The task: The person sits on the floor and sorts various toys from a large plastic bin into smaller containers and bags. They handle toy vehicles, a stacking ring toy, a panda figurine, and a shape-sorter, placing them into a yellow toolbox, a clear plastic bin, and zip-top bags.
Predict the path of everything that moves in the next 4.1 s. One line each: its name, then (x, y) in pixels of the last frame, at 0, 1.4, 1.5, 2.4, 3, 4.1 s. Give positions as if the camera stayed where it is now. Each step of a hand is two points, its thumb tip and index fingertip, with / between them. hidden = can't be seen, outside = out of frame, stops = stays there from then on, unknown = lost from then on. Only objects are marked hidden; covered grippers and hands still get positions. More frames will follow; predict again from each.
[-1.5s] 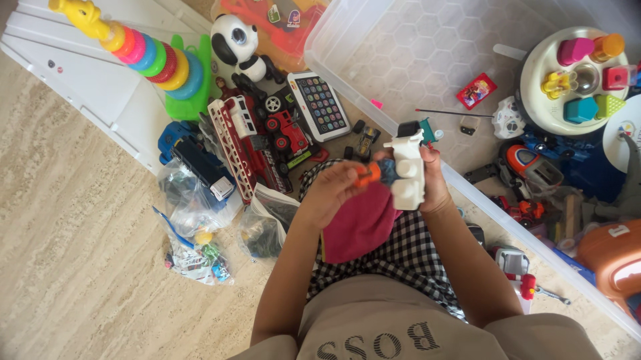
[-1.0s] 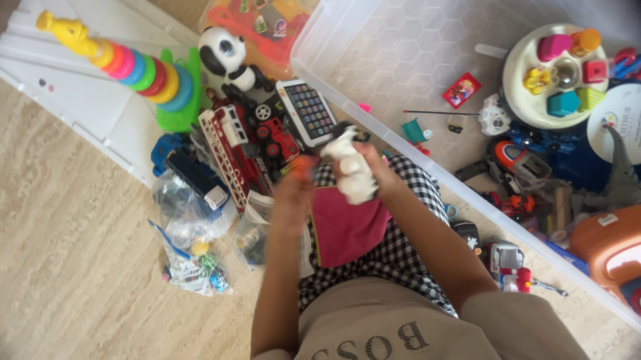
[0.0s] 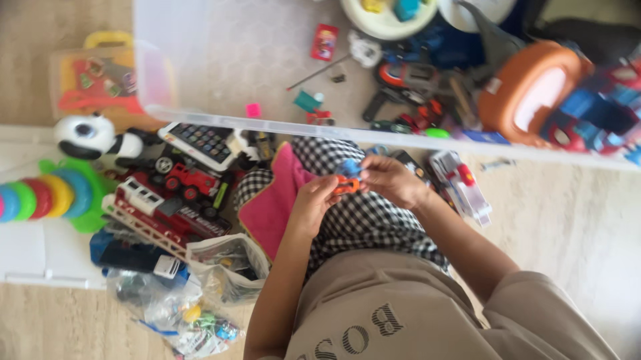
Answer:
small orange toy piece: (347, 185) (305, 170) (295, 172) (194, 277) (176, 297) (191, 229)
small blue toy piece: (350, 167) (483, 205) (483, 205) hidden hidden hidden
small grey toy rod: (498, 164) (487, 172) (483, 167) (239, 189) (230, 293) hidden
clear zip bag with white rim: (228, 268) (228, 268) (228, 268) (234, 283) (222, 283) (228, 280)
left hand: (330, 180)/(341, 181) (288, 167)/(297, 166) (277, 175)/(283, 173) (189, 274)/(180, 263) (184, 296)/(170, 278) (163, 281)/(146, 288)
right hand: (363, 171)/(358, 169) (495, 168)/(494, 153) (480, 171)/(490, 157) (244, 194)/(242, 193) (256, 300)/(235, 303) (197, 219)/(194, 220)

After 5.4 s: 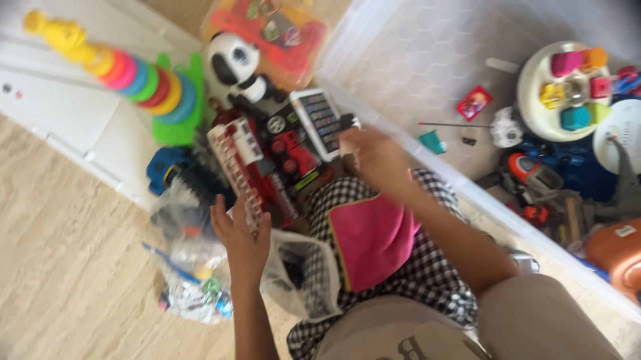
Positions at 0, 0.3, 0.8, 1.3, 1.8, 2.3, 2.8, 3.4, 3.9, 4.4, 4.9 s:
red picture card: (474, 103) (463, 114) (443, 111) (471, 231) (465, 223) stops
small red toy figure: (426, 168) (426, 168) (426, 168) (426, 168) (420, 173) (408, 161) (417, 156) (477, 155) (469, 228) (465, 238) (465, 238)
small dark ring-shaped trinket: hidden hidden hidden hidden hidden (444, 162) (444, 162) (444, 162) (444, 162) (427, 175) hidden
left hand: (268, 216)/(243, 194) (320, 200)/(309, 172) (390, 192)/(389, 163) (407, 182)/(410, 156) (399, 174)/(400, 151) (416, 181)/(421, 162) (416, 185)/(421, 166) (412, 192)/(418, 173) (426, 195)/(435, 177) (396, 186)/(400, 165) (385, 177)/(387, 157)
right hand: (352, 150)/(346, 140) (464, 100)/(475, 117) (441, 121)/(448, 121) (491, 248)/(497, 244) (423, 180)/(427, 168) (422, 164)/(420, 159) (431, 156)/(431, 153) (484, 172)/(474, 169) (473, 242)/(470, 245) (418, 176)/(423, 167) (451, 155)/(458, 144)

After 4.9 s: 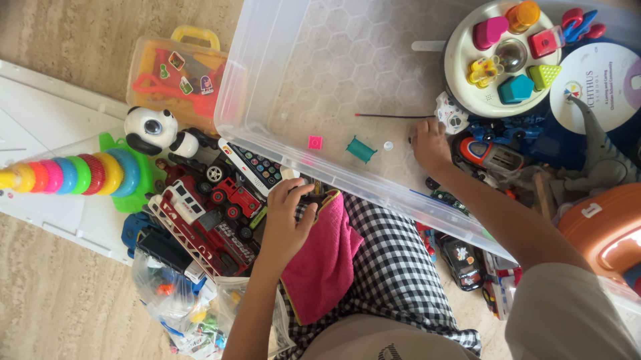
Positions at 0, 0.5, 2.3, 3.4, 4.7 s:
clear zip bag with white rim: (248, 312) (248, 312) (260, 297) (263, 289) (254, 289)
teal plastic toy piece: (361, 150) (351, 153) (204, 351) hidden hidden
left hand: (315, 207)/(310, 187) (295, 208)/(290, 189) (228, 314)/(221, 308) (296, 246)/(294, 237) (423, 200)/(432, 180)
right hand: (415, 140)/(420, 126) (360, 155)/(359, 141) (252, 293)/(244, 280) (450, 194)/(448, 177) (463, 243)/(458, 220)

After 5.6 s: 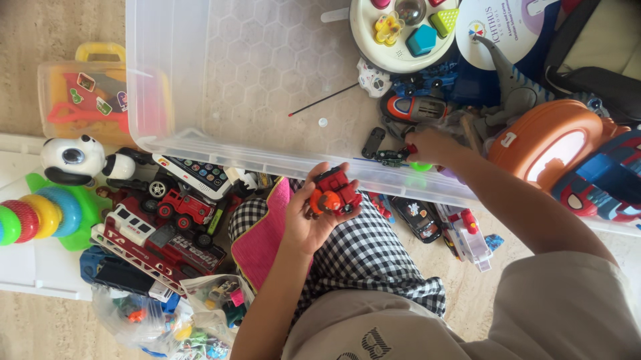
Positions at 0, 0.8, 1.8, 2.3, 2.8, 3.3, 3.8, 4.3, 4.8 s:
clear zip bag with white rim: (217, 300) (217, 300) (217, 300) (217, 300) (225, 289) (236, 283) (199, 338) (199, 289) (199, 289)
red and orange toy vehicle: (334, 193) (291, 181) outside outside outside outside outside hidden hidden
bunch of small dark toy cars: (382, 150) (377, 147) (346, 135) hidden hidden hidden hidden hidden hidden
small green ring: (421, 165) (421, 165) (421, 165) hidden hidden hidden hidden hidden (421, 151)
left hand: (310, 185)/(325, 166) (282, 191)/(293, 167) (161, 298)/(166, 261) (178, 324)/(184, 292) (208, 302)/(204, 286) (213, 295)/(194, 290) outside (255, 252)/(252, 243) (309, 220)/(308, 206)
right hand: (409, 159)/(409, 145) (394, 167)/(390, 150) (364, 128)/(366, 130) (223, 292)/(215, 289) (256, 324)/(250, 312) (265, 309)/(250, 303) outside (371, 158)/(366, 149) (425, 155)/(431, 150)

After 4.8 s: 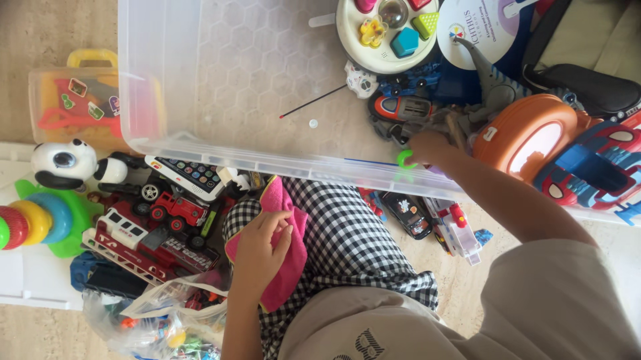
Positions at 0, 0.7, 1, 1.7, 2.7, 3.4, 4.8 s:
small green ring: (406, 159) (431, 154) (443, 152) (206, 295) (181, 236) (199, 208) hidden
small flat red toy piece: hidden hidden (425, 155) (183, 283) hidden hidden hidden
rainbow ring stacker with green base: (18, 224) (18, 224) (18, 224) (18, 224) (37, 224) outside (259, 288)
yellow giraffe head topper: hidden hidden hidden hidden outside outside (280, 231)
left hand: (290, 227)/(289, 213) (293, 227)/(291, 213) (218, 265)/(214, 252) (191, 304)/(161, 310) outside outside (275, 279)/(254, 250)
right hand: (409, 163)/(416, 158) (416, 166)/(426, 159) (414, 157)/(417, 159) (192, 285)/(182, 286) (178, 220)/(185, 226) (198, 184)/(204, 190) (259, 251)/(241, 216)

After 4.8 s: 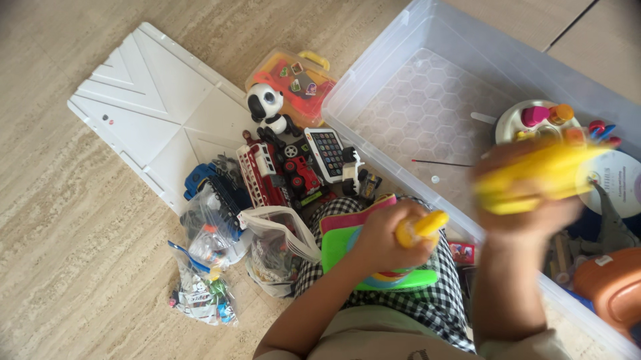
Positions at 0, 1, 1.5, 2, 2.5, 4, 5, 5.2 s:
small green ring: hidden (414, 218) (418, 241) (396, 223) (176, 114) (203, 58) stops
rainbow ring stacker with green base: (381, 255) (384, 252) (380, 255) (373, 254) (229, 124) (235, 88) stops
yellow giraffe head topper: (536, 175) (471, 179) (451, 215) (426, 207) (139, 90) (186, 43) stops
round shape sorter with colorful blocks: (539, 125) (539, 125) (539, 125) (539, 125) (539, 125) (539, 125) (551, 130) (549, 121)
left hand: (428, 242)/(421, 215) (423, 226)/(419, 195) (439, 265)/(424, 217) (411, 251)/(398, 199) (207, 113)/(155, 96) (386, 190)/(394, 162) (402, 195)/(402, 168) (422, 185)/(414, 162)
right hand: (514, 179)/(495, 162) (488, 182)/(456, 150) (433, 222)/(438, 198) (410, 229)/(410, 199) (341, 209)/(342, 181) (532, 167)/(527, 172) (559, 158)/(544, 158) (558, 161)/(543, 155)

